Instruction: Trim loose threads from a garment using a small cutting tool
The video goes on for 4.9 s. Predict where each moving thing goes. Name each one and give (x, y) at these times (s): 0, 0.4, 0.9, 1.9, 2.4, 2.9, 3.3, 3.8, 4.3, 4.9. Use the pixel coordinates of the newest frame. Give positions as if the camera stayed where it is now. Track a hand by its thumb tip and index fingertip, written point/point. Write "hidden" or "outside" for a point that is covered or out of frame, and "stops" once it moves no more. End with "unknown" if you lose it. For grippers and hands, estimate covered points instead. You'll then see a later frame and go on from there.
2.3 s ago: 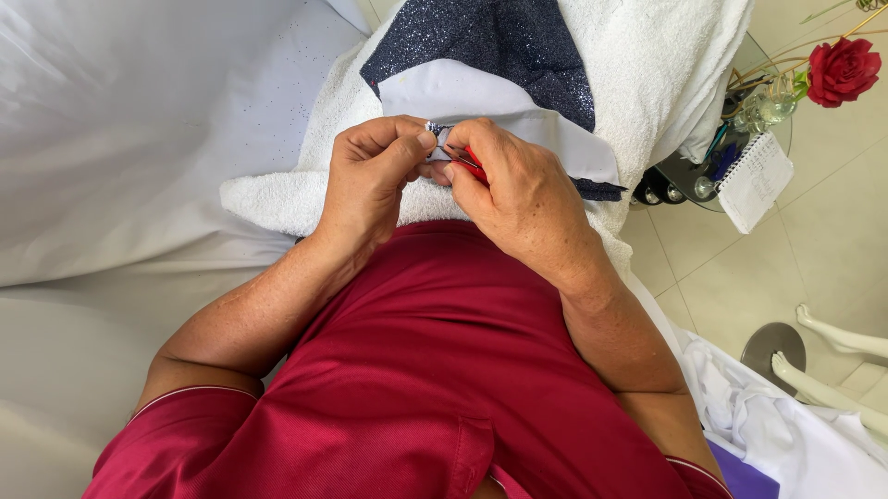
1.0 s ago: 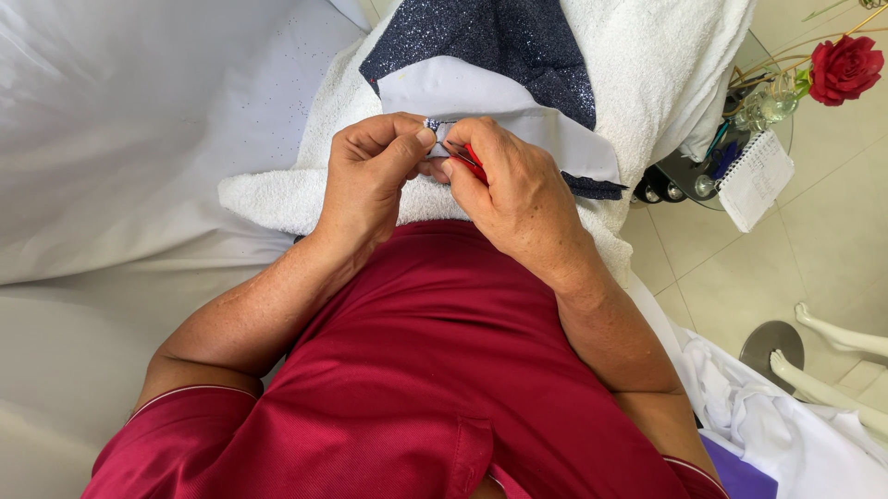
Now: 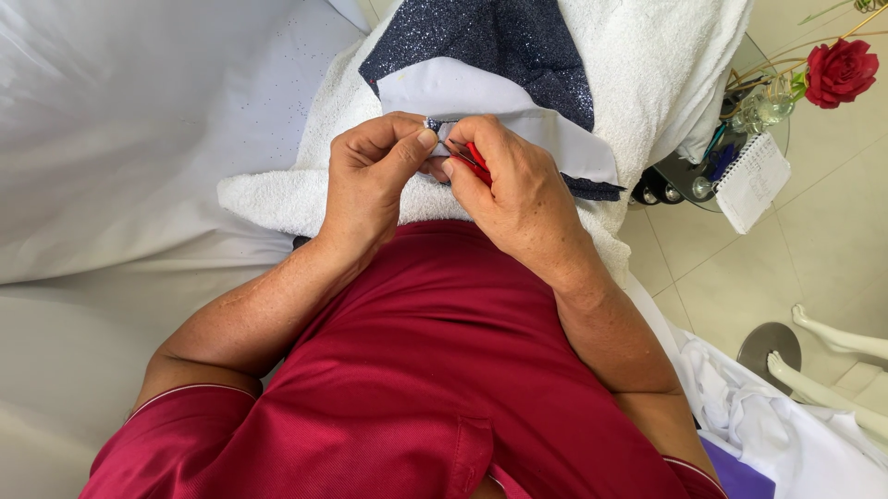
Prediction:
red thread snips: (473, 162) (472, 158) (484, 155) (508, 119) (501, 118) (499, 154) (489, 156) stops
navy glitter garment with white lining: (487, 83) (488, 81) (495, 80) (508, 75) (510, 68) (500, 80) stops
left hand: (434, 134)/(438, 147) (435, 134)/(439, 146) (452, 142)/(452, 146) (454, 137)/(449, 135) (447, 140)/(438, 138) (449, 140)/(449, 134) stops
right hand: (454, 159)/(456, 147) (453, 157)/(456, 145) (461, 156)/(464, 141) (483, 118)/(477, 122) (471, 123)/(483, 113) (479, 162)/(483, 150) (477, 163)/(476, 142) stops

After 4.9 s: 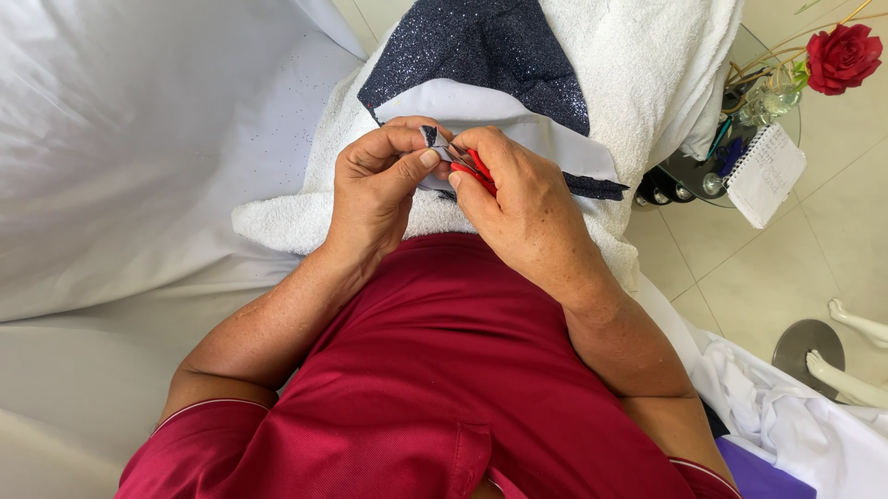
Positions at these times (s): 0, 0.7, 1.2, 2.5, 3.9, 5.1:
red thread snips: (473, 168) (473, 167) (473, 167) (485, 143) (488, 144) (480, 177)
right hand: (460, 175)/(459, 157) (459, 170)/(458, 152) (461, 169)/(457, 152) (471, 139)/(466, 145) (466, 136)/(458, 129) (464, 184)/(461, 158)

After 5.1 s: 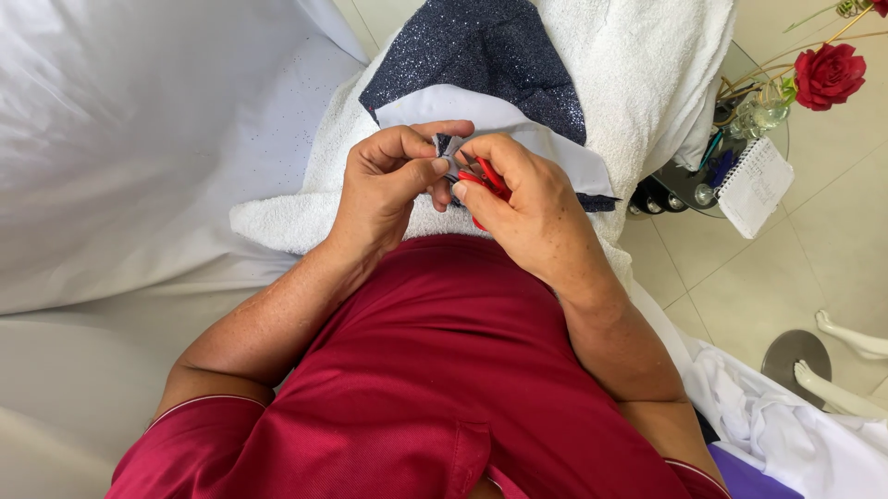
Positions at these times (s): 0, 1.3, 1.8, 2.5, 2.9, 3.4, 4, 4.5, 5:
red thread snips: (483, 179) (475, 169) (473, 170) (472, 170) (474, 169) (483, 158) (457, 158) (494, 164) (486, 158)
right hand: (466, 186)/(464, 160) (459, 177)/(455, 152) (458, 175)/(454, 152) (459, 175)/(454, 152) (461, 172)/(454, 152) (462, 147)/(452, 137) (468, 143)/(457, 150) (466, 151)/(460, 147) (456, 149)/(453, 134)

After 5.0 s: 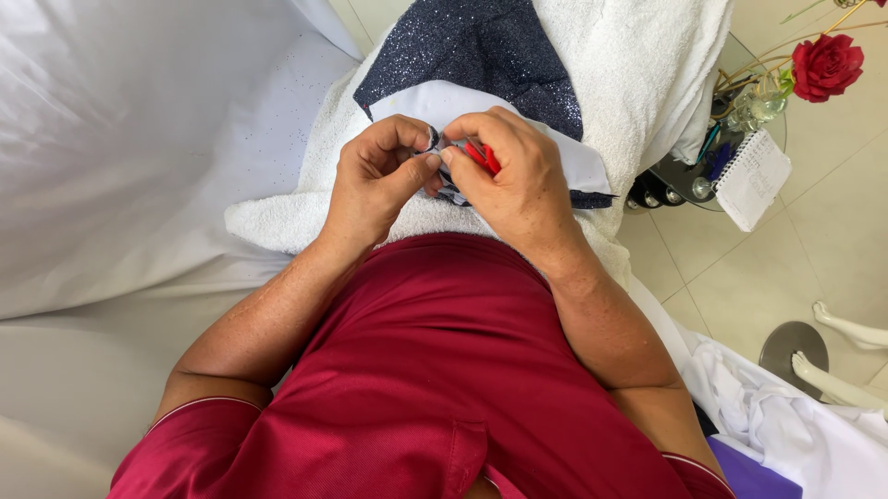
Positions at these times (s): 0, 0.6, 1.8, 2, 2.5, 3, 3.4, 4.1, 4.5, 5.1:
red thread snips: (480, 155) (476, 151) (494, 143) (496, 140) (481, 148) (472, 142) (473, 139) (520, 143) (493, 147) (478, 174)
left hand: (440, 158)/(434, 156) (438, 153)/(433, 154) (437, 146)/(435, 148) (435, 144)/(434, 146) (438, 144)/(438, 150) (440, 145)/(443, 150) (442, 145)/(446, 146) (432, 137)/(434, 136) (422, 142)/(430, 140) (415, 132)/(418, 148)
right hand: (450, 146)/(446, 131) (442, 162)/(445, 169) (478, 143)/(468, 128) (486, 140)/(469, 122) (476, 159)/(463, 119) (471, 151)/(460, 113) (471, 148)/(460, 116) (486, 125)/(478, 123) (457, 139)/(454, 128) (453, 150)/(444, 155)

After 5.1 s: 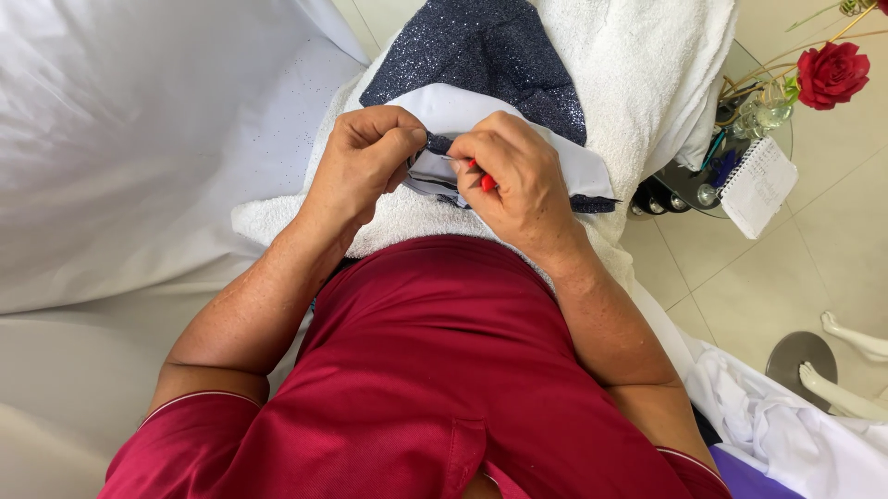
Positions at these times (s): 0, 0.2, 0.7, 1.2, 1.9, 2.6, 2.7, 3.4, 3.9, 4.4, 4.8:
red thread snips: (481, 176) (471, 190) (477, 195) (496, 183) (502, 178) (510, 186) (503, 196) (483, 211) (489, 210) (500, 184) (513, 182)
left hand: (420, 135)/(423, 150) (419, 134)/(423, 149) (427, 141)/(435, 150) (445, 165)/(455, 152) (452, 165)/(467, 155) (457, 160)/(463, 154) (448, 155)/(453, 159) (442, 141)/(444, 150) (439, 145)/(442, 153) (432, 170)/(438, 172) (445, 160)/(453, 157)
right hand: (458, 152)/(449, 157) (459, 161)/(448, 166) (426, 183)/(451, 157) (459, 165)/(465, 162) (479, 160)/(476, 165) (476, 159)/(474, 152) (472, 164)/(469, 159) (466, 166)/(458, 176) (467, 166)/(459, 170) (465, 152)/(460, 148) (471, 157)/(484, 157)

